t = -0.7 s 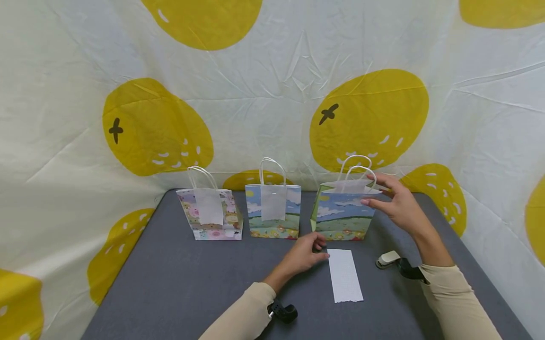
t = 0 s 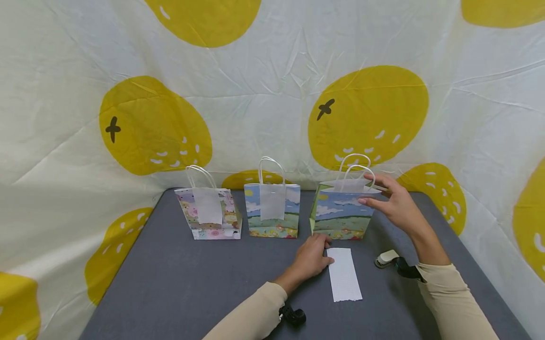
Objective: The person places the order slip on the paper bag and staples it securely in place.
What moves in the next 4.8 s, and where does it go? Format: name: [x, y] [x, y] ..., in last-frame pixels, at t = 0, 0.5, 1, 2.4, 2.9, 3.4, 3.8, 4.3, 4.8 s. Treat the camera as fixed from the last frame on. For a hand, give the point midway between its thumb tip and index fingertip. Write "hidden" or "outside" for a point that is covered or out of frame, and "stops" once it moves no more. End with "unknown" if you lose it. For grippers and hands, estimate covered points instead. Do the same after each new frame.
white paper order slip: [344, 274] [343, 270] [343, 242] [346, 213] [345, 206] stops
left hand: [339, 252] [339, 250] [341, 224] [345, 199] [343, 187] [347, 189] stops
right hand: [370, 188] [370, 188] [368, 190] [359, 193] stops

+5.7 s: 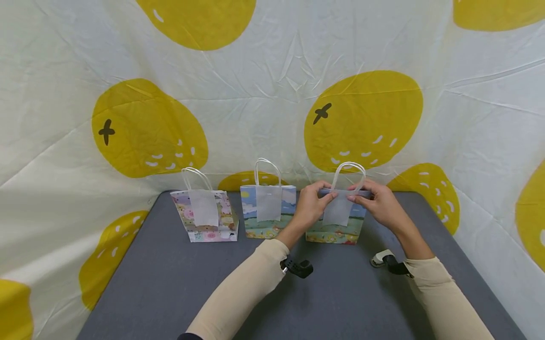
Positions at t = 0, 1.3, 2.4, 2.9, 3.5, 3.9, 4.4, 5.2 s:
small white stapler: [381, 258] [381, 258] [383, 258] [383, 258] [381, 238] [383, 226] [390, 204] [380, 174]
right hand: [355, 195] [383, 242] [387, 261] [387, 261] [388, 241] [392, 227] [396, 207] [389, 168]

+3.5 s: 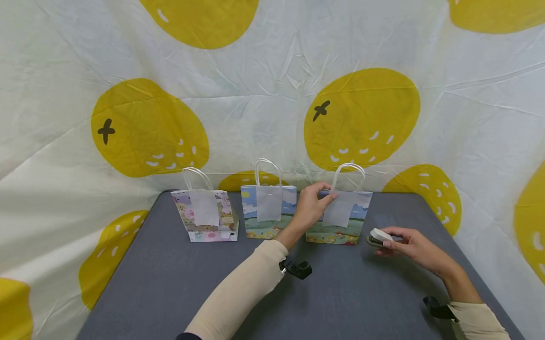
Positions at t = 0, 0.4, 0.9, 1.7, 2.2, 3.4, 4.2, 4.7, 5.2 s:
small white stapler: [381, 238] [382, 227] [389, 204] [381, 175] [355, 176] [346, 194] stops
right hand: [388, 241] [391, 228] [396, 207] [389, 169] [363, 172] [359, 177] [348, 202] stops

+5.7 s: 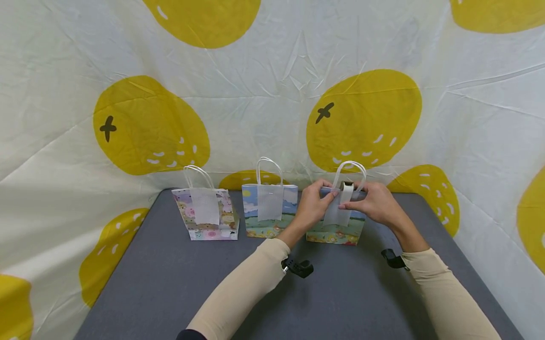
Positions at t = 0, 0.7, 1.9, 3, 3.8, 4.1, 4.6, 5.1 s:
small white stapler: [347, 194] [346, 191] [381, 180] [375, 235] [369, 259] stops
left hand: [342, 191] [342, 190] [342, 190] [342, 190] [341, 190] [341, 189] [337, 185] [329, 191]
right hand: [348, 201] [350, 199] [382, 182] [382, 233] [375, 255] [374, 258] [370, 246] [359, 232]

